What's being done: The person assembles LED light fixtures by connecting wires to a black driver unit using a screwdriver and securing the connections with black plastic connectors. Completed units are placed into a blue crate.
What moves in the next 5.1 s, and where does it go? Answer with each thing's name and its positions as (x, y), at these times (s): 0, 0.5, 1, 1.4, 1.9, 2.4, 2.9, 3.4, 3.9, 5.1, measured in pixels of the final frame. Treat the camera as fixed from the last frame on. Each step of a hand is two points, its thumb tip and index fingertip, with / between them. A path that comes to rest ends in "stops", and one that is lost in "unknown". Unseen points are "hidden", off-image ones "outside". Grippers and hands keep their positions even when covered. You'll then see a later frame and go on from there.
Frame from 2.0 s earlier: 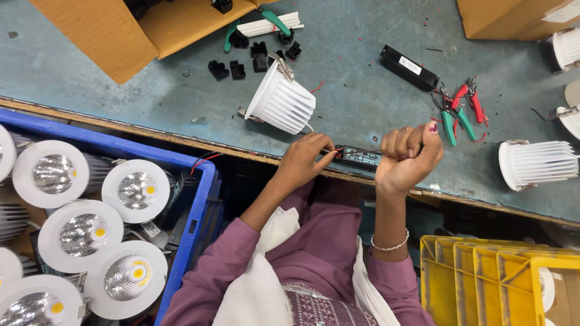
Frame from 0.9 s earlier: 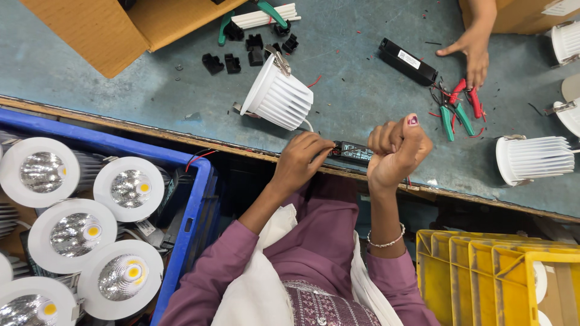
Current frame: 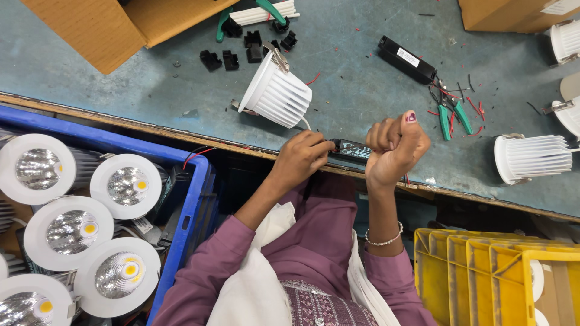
green-handled screwdriver: hidden hidden hidden hidden (404, 147) (413, 121) (414, 115) stops
small black plastic connector cap: (288, 41) (288, 41) (288, 41) (288, 41) (288, 41) (288, 41) (288, 41) (352, 90) (342, 142) (339, 147)
left hand: (326, 155)/(331, 145) (327, 152)/(331, 147) (327, 151)/(327, 145) (328, 150)/(327, 146) (329, 147)/(330, 143) (325, 146)/(328, 139) (323, 145)/(327, 141) (326, 144)/(329, 142) (327, 144)/(331, 135) (330, 147)/(332, 130)
right hand: (415, 118)/(399, 148) (411, 121)/(395, 151) (412, 126)/(394, 155) (414, 123)/(395, 152) (445, 120)/(420, 148) (385, 105)/(391, 109) (285, 50)/(293, 23) (351, 105)/(353, 81) (342, 157)/(342, 131) (335, 158)/(339, 140)

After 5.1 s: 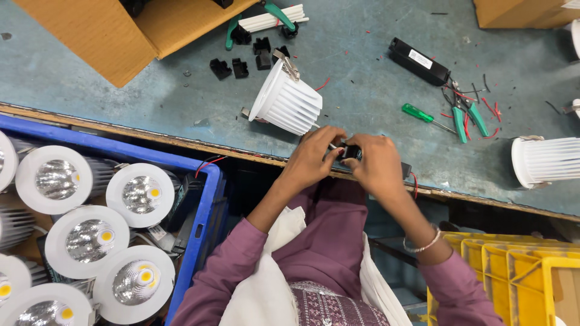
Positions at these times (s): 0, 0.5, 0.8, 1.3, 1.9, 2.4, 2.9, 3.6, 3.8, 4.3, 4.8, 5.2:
white finned LED downlight: (286, 100) (286, 100) (286, 100) (286, 100) (301, 80) (157, 266) outside outside outside outside outside outside
black LED driver unit: (373, 165) (368, 159) (368, 159) (366, 157) (371, 131) (317, 168) (194, 314) outside outside outside outside outside
small black plastic connector cap: (350, 152) (342, 147) (342, 147) (344, 149) (353, 125) (302, 155) (166, 314) outside outside outside outside hidden
left hand: (341, 152)/(343, 135) (352, 156)/(346, 139) (353, 155)/(344, 139) (294, 128)/(255, 120) (315, 57)/(282, 64) (188, 204)/(155, 186) outside outside outside outside outside outside
right hand: (345, 162)/(349, 145) (347, 163)/(364, 137) (347, 164)/(368, 145) (348, 158)/(372, 144) (366, 141)/(388, 128) (317, 151)/(313, 150) (189, 294)/(205, 287) outside outside outside outside outside

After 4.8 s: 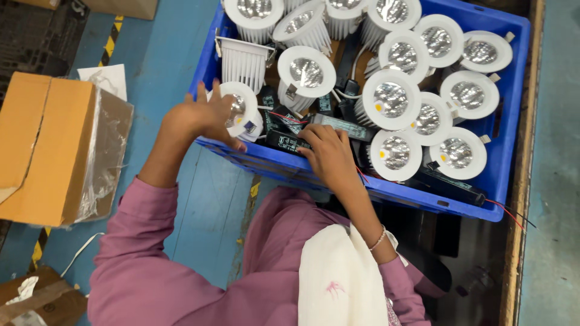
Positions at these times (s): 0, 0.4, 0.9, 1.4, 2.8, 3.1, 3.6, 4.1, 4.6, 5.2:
black LED driver unit: (292, 144) (320, 153) hidden hidden hidden hidden hidden hidden hidden hidden
white finned LED downlight: outside outside outside outside (555, 307) (558, 292) outside outside stops
left hand: (236, 151)/(226, 97) (332, 130)/(336, 97) (407, 259)/(423, 252) (389, 244)/(405, 237) outside/(546, 271) (579, 262)/(535, 245) outside outside outside outside
right hand: (298, 150)/(300, 132) (336, 171)/(344, 153) outside outside outside outside outside outside outside outside

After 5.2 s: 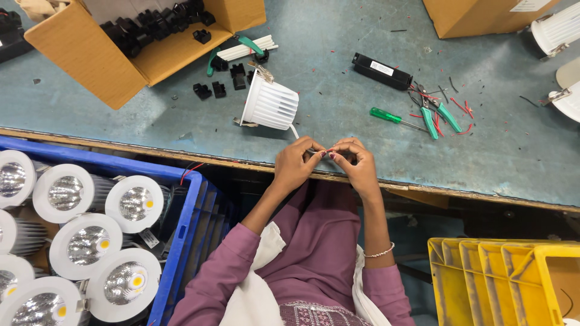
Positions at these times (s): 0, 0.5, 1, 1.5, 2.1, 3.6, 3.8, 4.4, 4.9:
right hand: (331, 155)/(331, 150) (336, 155)/(335, 151) (343, 157)/(341, 156) (338, 158)/(340, 150) (343, 160)/(341, 164) (339, 162)/(339, 165) (338, 166)/(337, 168) (338, 163)/(342, 160) (339, 168)/(337, 170)

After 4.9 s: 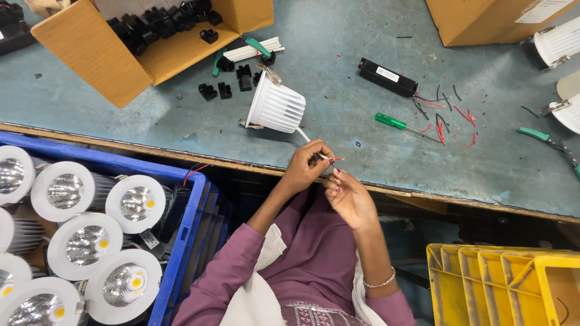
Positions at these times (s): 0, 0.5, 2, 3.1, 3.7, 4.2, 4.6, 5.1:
black LED driver unit: (388, 77) (388, 77) (388, 77) (388, 77) (388, 77) (386, 74) (391, 82) (369, 151)
right hand: (342, 172)/(340, 174) (342, 168)/(344, 158) (342, 166)/(345, 169) (345, 167)/(346, 163) (357, 156)/(360, 161) (379, 77)/(382, 62) (388, 94)/(395, 73) (370, 165)/(358, 141)

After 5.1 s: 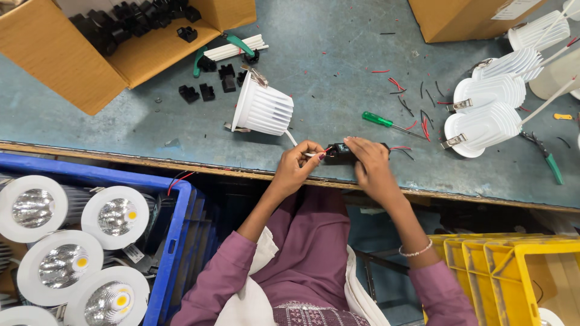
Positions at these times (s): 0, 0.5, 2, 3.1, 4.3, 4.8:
green-handled screwdriver: (387, 123) (381, 122) (387, 163) (372, 162) (389, 164) (382, 169)
black LED driver unit: (357, 150) (344, 163) stops
left hand: (322, 156)/(322, 154) (320, 156)/(320, 154) (313, 168)/(308, 164) stops
right hand: (358, 163)/(346, 140) (368, 119)/(373, 106) (400, 147)/(389, 174) (382, 146)/(376, 173) (402, 146)/(391, 173) (395, 152)/(384, 178)

